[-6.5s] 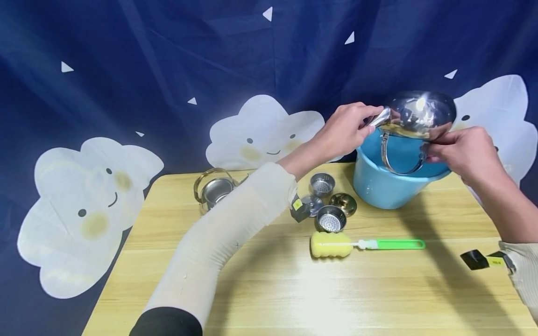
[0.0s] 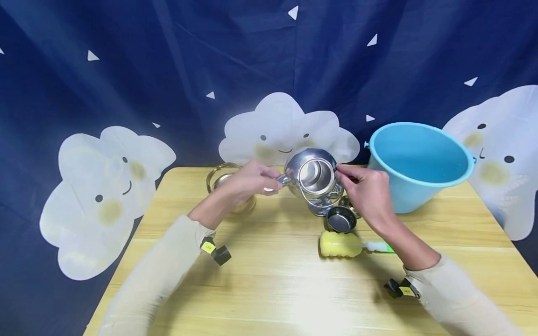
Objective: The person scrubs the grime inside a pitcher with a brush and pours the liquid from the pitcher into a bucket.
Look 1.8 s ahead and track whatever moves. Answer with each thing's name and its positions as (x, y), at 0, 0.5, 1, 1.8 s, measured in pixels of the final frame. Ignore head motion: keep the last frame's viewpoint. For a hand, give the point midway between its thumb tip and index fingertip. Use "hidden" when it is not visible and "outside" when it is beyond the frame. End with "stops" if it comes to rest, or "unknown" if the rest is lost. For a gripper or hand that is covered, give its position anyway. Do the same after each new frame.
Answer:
silver metal teapot pitcher: (313, 174) (300, 186) (293, 197) hidden
left hand: (282, 184) (271, 199) (266, 210) unknown
right hand: (337, 169) (321, 179) (312, 189) unknown

